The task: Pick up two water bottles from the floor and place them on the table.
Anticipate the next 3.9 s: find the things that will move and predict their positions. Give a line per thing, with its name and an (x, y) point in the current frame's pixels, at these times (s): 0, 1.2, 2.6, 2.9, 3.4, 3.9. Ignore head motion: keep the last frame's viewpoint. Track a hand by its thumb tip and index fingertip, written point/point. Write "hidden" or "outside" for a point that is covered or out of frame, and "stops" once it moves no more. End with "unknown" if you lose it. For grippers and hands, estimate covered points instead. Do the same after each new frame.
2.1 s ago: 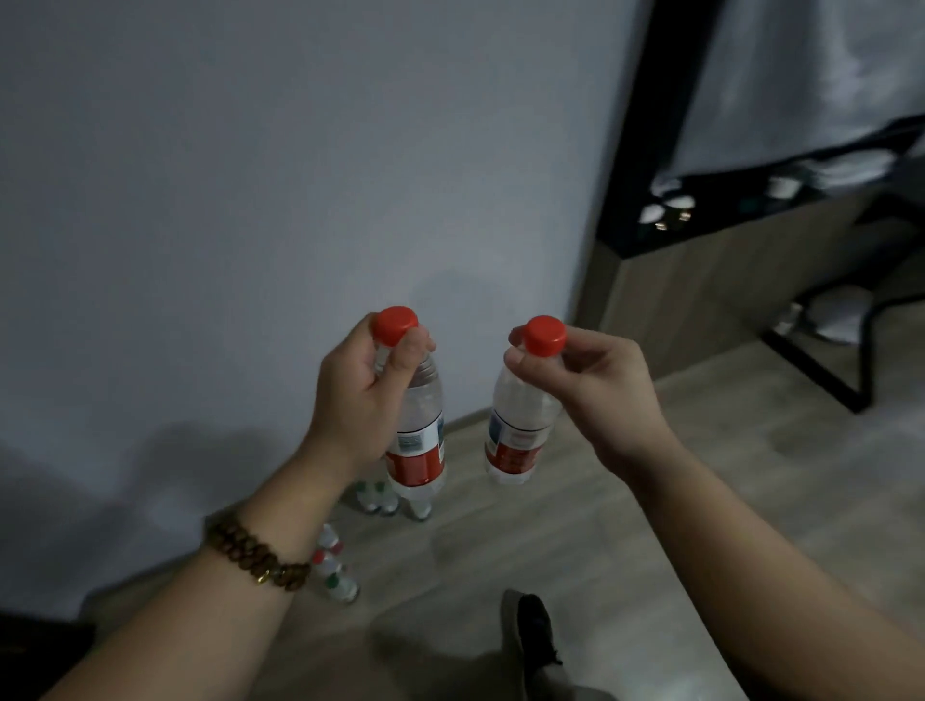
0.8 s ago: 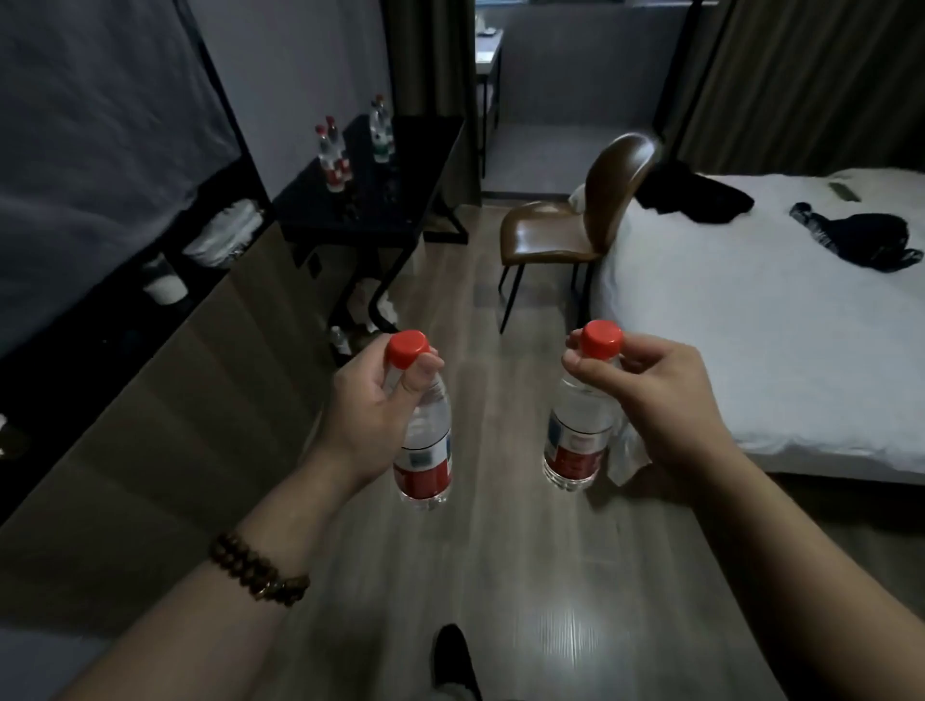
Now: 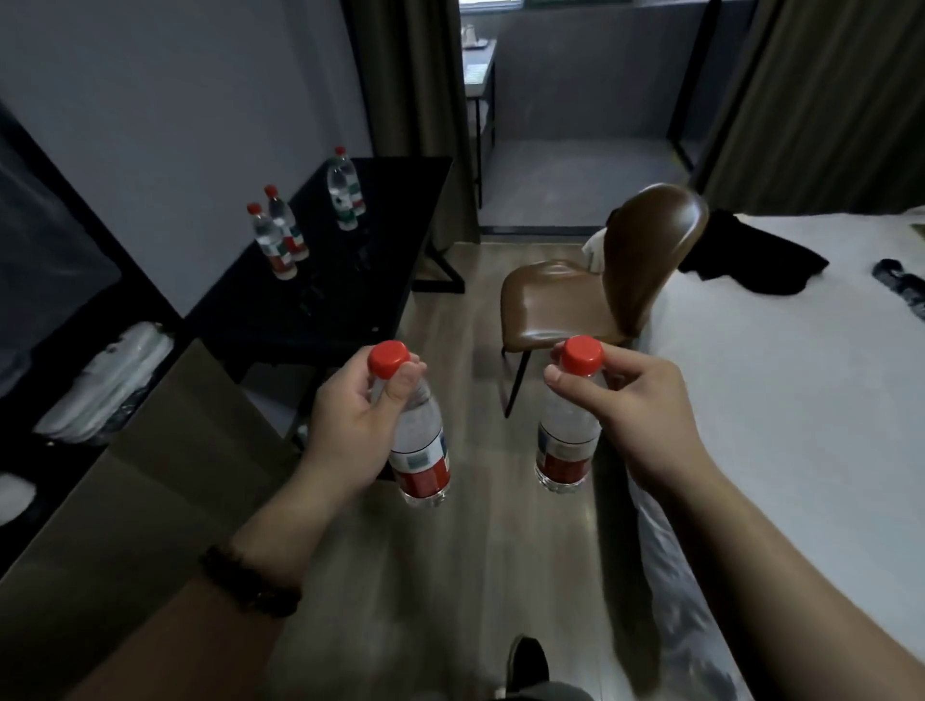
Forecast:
red-capped water bottle: (413, 431) (335, 135) (345, 166) (349, 166) (350, 165) (349, 150)
red-capped water bottle: (569, 419) (384, 128) (365, 151) (367, 154) (368, 149) (368, 135)
left hand: (411, 359)/(415, 361) (331, 128)/(329, 139) (342, 174)/(327, 178) (346, 172)/(331, 181) (347, 174)/(328, 178) (325, 175)/(307, 182)
right hand: (552, 371)/(557, 348) (375, 128)/(375, 125) (361, 163)/(350, 158) (364, 165)/(353, 162) (363, 160)/(346, 156) (326, 144)/(306, 138)

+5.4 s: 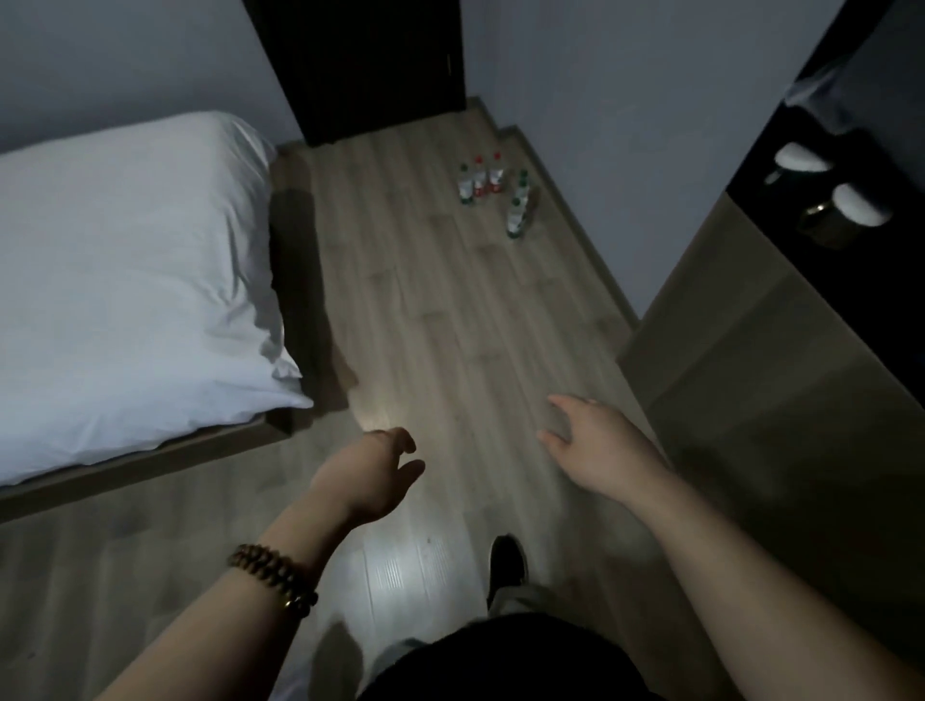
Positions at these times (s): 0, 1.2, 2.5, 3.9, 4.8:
green-capped water bottle: (515, 218) (515, 218) (515, 218) (513, 214) (497, 205)
left hand: (421, 461)/(409, 445) (386, 87)/(389, 92) (435, 75)/(437, 78) (467, 171)/(469, 170) (469, 174)/(471, 175)
right hand: (541, 430)/(553, 393) (428, 91)/(442, 93) (457, 74)/(472, 81) (510, 200)/(516, 200) (493, 189)/(502, 190)

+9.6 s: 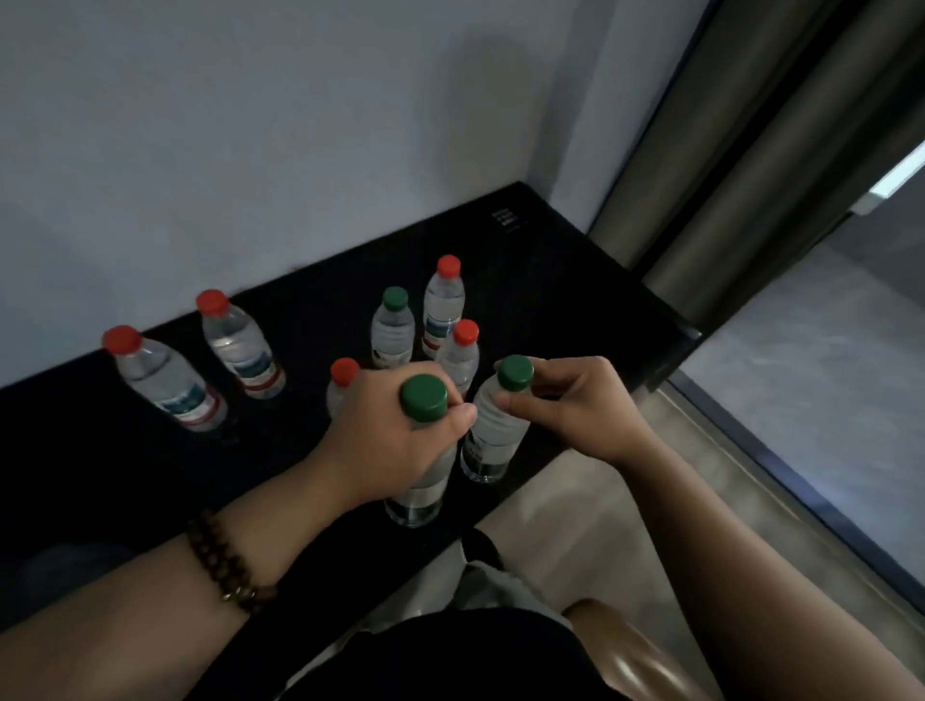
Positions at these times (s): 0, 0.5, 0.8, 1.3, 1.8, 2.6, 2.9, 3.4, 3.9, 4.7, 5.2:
green-capped water bottle: (421, 463) (590, 344) (558, 317) (535, 318) (535, 319) (526, 323) (526, 323) (526, 323) hidden hidden hidden
green-capped water bottle: (496, 423) (584, 303) (567, 286) (546, 286) (545, 286) (536, 294) (536, 294) (536, 294) hidden hidden hidden
left hand: (467, 406)/(456, 418) (630, 333)/(598, 318) (587, 303)/(563, 290) (558, 300)/(533, 292) (553, 302)/(534, 301) (521, 232)/(504, 215) (398, 247)/(368, 229) (95, 545)/(45, 556) outside unknown
right hand: (503, 396)/(497, 376) (581, 288)/(575, 262) (565, 268)/(556, 249) (540, 272)/(538, 259) (539, 275)/(541, 258) (538, 208)/(536, 187) (463, 184)/(454, 160) (199, 423)/(177, 391) outside unknown

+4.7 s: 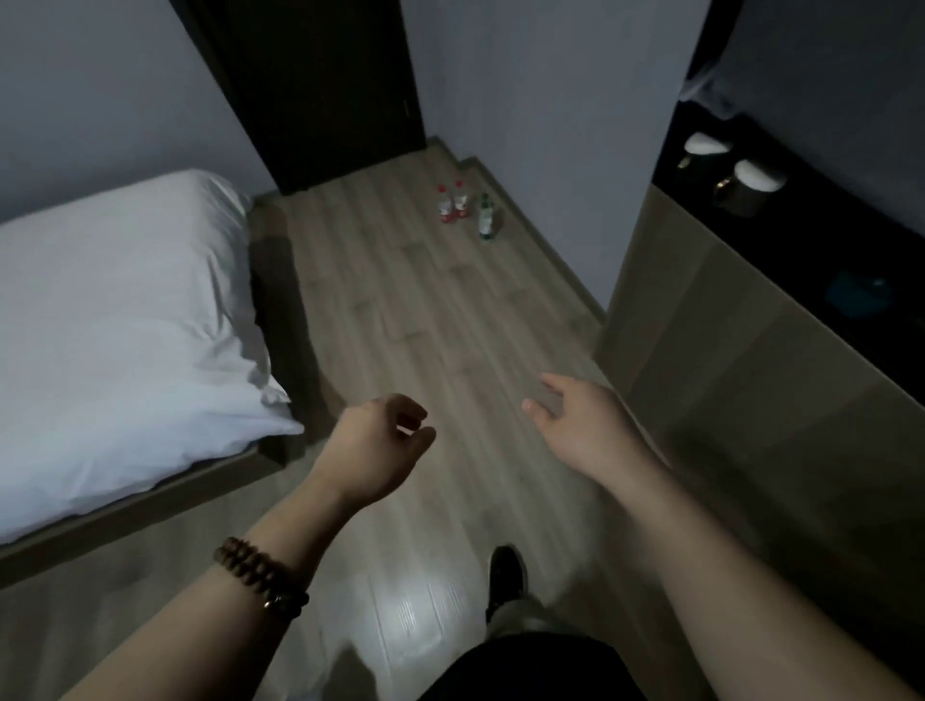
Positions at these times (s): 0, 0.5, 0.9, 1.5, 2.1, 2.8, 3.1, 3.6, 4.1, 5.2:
red-capped water bottle: (445, 205) (445, 205) (445, 205) (445, 205) (445, 205) (445, 205) (445, 205) (445, 205) (443, 205) outside
green-capped water bottle: (486, 221) (486, 221) (486, 221) (486, 221) (486, 221) (486, 221) (486, 221) (486, 221) (484, 219) outside
left hand: (433, 424)/(423, 410) (370, 218)/(369, 219) (333, 124)/(335, 127) (338, 70)/(340, 74) (363, 54)/(362, 52) (437, 111)/(437, 110) (450, 157)/(451, 157) (444, 196)/(433, 198) (446, 188)/(441, 192) outside
right hand: (523, 403)/(543, 376) (415, 207)/(434, 200) (369, 124)/(388, 123) (373, 66)/(370, 63) (384, 39)/(397, 46) (465, 110)/(473, 109) (478, 163)/(485, 160) (475, 210)/(486, 205) (478, 206)/(480, 206) outside

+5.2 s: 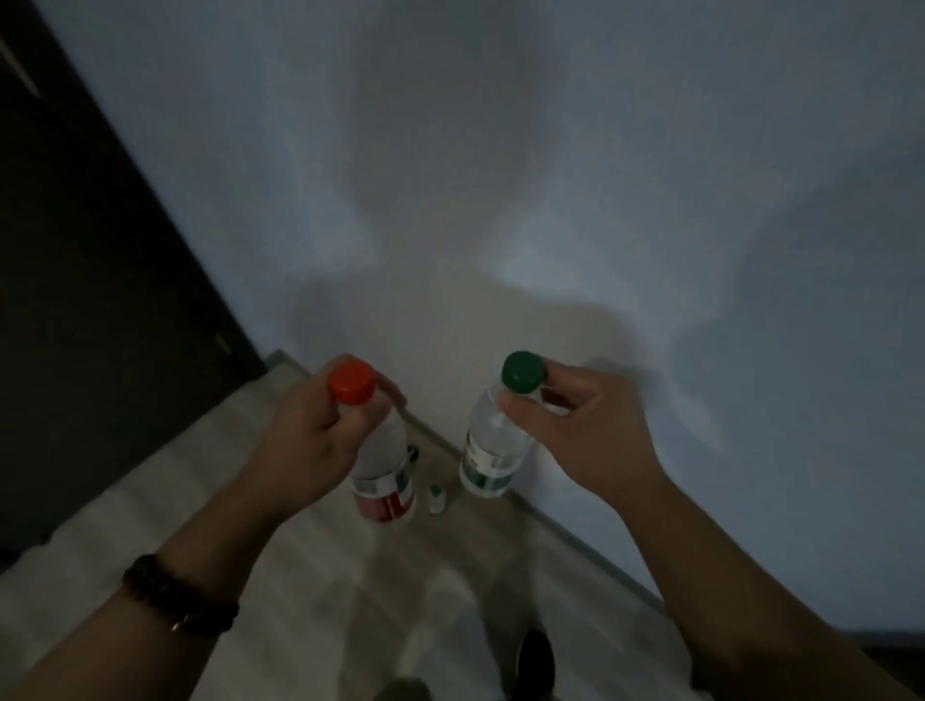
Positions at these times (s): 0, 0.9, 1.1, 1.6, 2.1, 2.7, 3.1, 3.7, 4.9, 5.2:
red-capped water bottle: (374, 445) outside hidden hidden hidden hidden hidden hidden hidden hidden

